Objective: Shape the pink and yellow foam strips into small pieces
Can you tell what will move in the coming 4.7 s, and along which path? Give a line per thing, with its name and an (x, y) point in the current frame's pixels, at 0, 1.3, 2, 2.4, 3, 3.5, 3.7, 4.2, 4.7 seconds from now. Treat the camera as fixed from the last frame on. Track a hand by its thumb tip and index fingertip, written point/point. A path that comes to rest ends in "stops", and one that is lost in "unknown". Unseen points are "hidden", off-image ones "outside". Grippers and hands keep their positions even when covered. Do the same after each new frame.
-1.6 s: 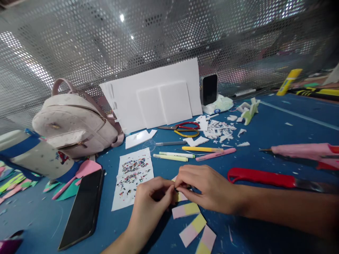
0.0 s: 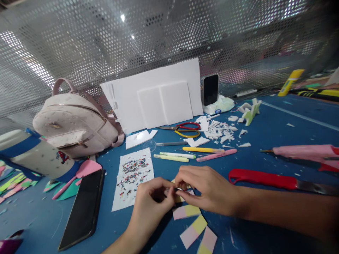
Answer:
left hand: (176, 188)/(178, 195) (177, 186)/(179, 195) (176, 185)/(178, 193) (177, 185)/(180, 193) (172, 186)/(177, 195) (171, 181)/(174, 186) stops

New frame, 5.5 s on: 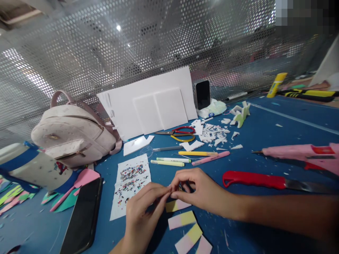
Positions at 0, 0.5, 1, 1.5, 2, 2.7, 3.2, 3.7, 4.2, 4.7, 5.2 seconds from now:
left hand: (166, 194)/(176, 190) (165, 189)/(172, 187) (167, 189)/(168, 194) (169, 194)/(173, 195) (169, 193)/(171, 197) (170, 193)/(171, 200) (172, 193)/(172, 200) (171, 188)/(169, 194) (173, 189)/(169, 194) (172, 188)/(169, 194) (171, 187)/(168, 194)

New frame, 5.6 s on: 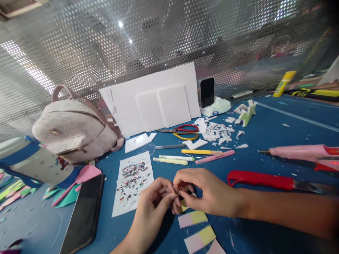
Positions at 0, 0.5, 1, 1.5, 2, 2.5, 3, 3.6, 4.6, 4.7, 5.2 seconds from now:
left hand: (178, 189)/(175, 196) (177, 188)/(173, 195) (177, 189)/(172, 188) (179, 189)/(176, 192) (178, 189)/(175, 191) (175, 187)/(172, 187) (177, 190)/(174, 192) (178, 190)/(177, 196) stops

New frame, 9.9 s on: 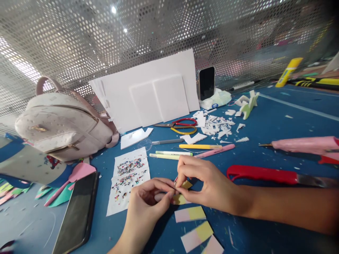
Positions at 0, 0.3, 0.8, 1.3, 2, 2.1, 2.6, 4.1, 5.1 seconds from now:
left hand: (175, 190)/(175, 194) (174, 191)/(175, 194) (174, 191)/(175, 194) (174, 192)/(175, 196) (173, 195)/(177, 200) (172, 194)/(176, 199) (170, 191)/(173, 195) (171, 194)/(175, 198) (169, 194)/(174, 199)
right hand: (181, 185)/(181, 188) (181, 187)/(182, 191) (180, 186)/(180, 189) (181, 185)/(184, 189) (180, 188)/(183, 192) (178, 188)/(181, 191) (175, 182)/(173, 180) (173, 188)/(173, 189) (175, 189)/(176, 190)

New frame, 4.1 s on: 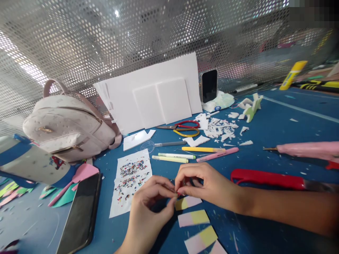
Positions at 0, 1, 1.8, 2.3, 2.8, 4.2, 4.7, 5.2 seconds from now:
left hand: (174, 197)/(179, 201) (172, 197)/(178, 202) (171, 197)/(177, 204) (172, 199)/(179, 207) (173, 200)/(180, 206) (176, 191)/(178, 196) (181, 194)/(180, 199) (180, 196)/(179, 199)

